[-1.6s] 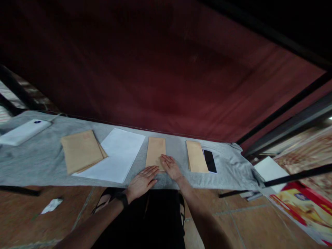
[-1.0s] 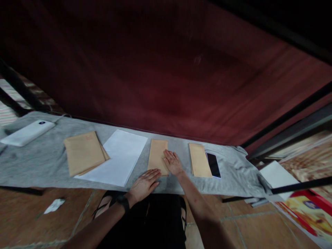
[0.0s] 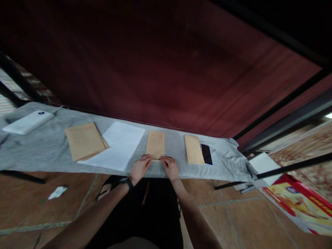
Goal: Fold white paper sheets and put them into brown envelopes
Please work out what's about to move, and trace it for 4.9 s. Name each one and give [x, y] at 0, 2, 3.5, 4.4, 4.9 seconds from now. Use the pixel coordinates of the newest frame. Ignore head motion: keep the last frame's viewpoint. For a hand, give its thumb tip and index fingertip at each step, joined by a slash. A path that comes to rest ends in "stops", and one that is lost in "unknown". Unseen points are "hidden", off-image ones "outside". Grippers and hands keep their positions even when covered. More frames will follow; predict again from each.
right hand: [163, 161]/[160, 161] [158, 164]/[159, 156] [159, 170]/[158, 162] [162, 170]/[159, 162] [165, 166]/[162, 160]

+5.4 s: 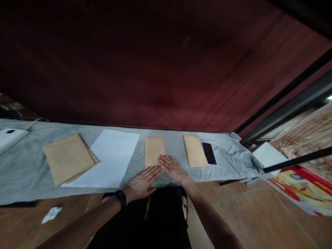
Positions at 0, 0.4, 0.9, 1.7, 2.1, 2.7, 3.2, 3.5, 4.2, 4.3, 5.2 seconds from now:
left hand: [154, 189]/[162, 172] [153, 189]/[162, 172] [151, 189]/[162, 172] [153, 188]/[160, 174] [154, 186]/[159, 175] [151, 184]/[153, 174] [164, 165]/[167, 157] [164, 164]/[167, 155] [154, 188]/[154, 173] [155, 188]/[154, 173] [154, 171]/[152, 172]
right hand: [162, 167]/[158, 160] [159, 152]/[158, 144] [154, 150]/[153, 142] [149, 164]/[144, 162] [158, 177]/[156, 167] [166, 181]/[164, 170] [166, 179]/[164, 169] [166, 179]/[164, 169] [168, 173]/[167, 167] [167, 171]/[166, 168] [166, 172]/[169, 172]

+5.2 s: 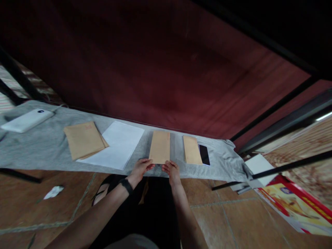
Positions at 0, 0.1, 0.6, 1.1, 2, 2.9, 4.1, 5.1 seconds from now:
left hand: [155, 160]/[152, 162] [156, 160]/[153, 161] [156, 162]/[154, 161] [156, 162]/[154, 160] [163, 158]/[166, 152] [167, 154]/[171, 149] [159, 178]/[164, 167] [153, 180]/[158, 166]
right hand: [165, 161]/[167, 163] [166, 161]/[168, 163] [168, 162]/[168, 163] [167, 162]/[166, 164] [166, 172]/[164, 164] [166, 171]/[164, 163] [161, 167]/[160, 159] [166, 173]/[167, 164]

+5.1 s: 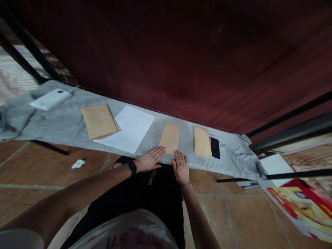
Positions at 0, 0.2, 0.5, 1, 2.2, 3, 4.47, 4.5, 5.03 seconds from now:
left hand: [161, 166]/[166, 153] [162, 166]/[167, 152] [163, 162]/[165, 152] [168, 152]/[171, 150] [170, 160]/[171, 153] [163, 162]/[162, 150] [177, 140]/[180, 135] [177, 141]/[179, 136] [163, 155]/[163, 147]
right hand: [174, 161]/[175, 153] [170, 161]/[171, 152] [172, 161]/[173, 152] [179, 153]/[176, 149] [167, 161]/[167, 152] [172, 160]/[173, 152] stops

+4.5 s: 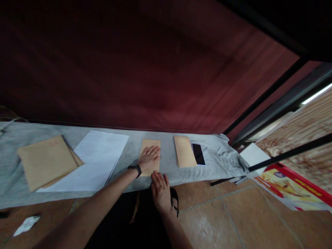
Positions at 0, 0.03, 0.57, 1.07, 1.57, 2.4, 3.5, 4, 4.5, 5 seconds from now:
brown envelope: [150, 157] [150, 157] [149, 157] [149, 156] [162, 154] [152, 161] [189, 153] [187, 152] stops
left hand: [158, 157]/[160, 151] [157, 159]/[160, 152] [142, 181]/[143, 170] [140, 172]/[139, 162] [156, 172]/[155, 164] [148, 180]/[146, 177] [139, 173]/[142, 171] stops
right hand: [154, 185]/[151, 174] [154, 185]/[151, 175] [154, 185]/[152, 175] [152, 185]/[151, 175] [163, 173]/[158, 171] unknown

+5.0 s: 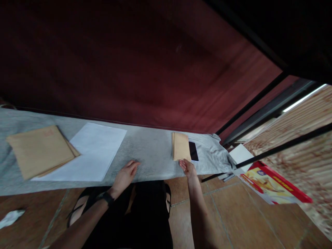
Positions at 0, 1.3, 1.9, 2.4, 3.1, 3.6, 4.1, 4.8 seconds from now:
white paper sheet: [91, 151] [88, 151] [92, 156] [117, 156] [145, 157] stops
left hand: [136, 167]/[141, 165] [105, 168]/[93, 161] [104, 173]/[100, 171] [132, 168]/[134, 166] [130, 169]/[130, 162] [148, 173]/[152, 164] [133, 168]/[131, 158] [129, 154]/[131, 147]
right hand: [182, 159]/[183, 160] [171, 166]/[170, 166] [171, 167]/[170, 166] [168, 165]/[167, 164] [163, 161]/[162, 157] [149, 164]/[147, 157] [156, 164]/[159, 155] [157, 162]/[159, 155]

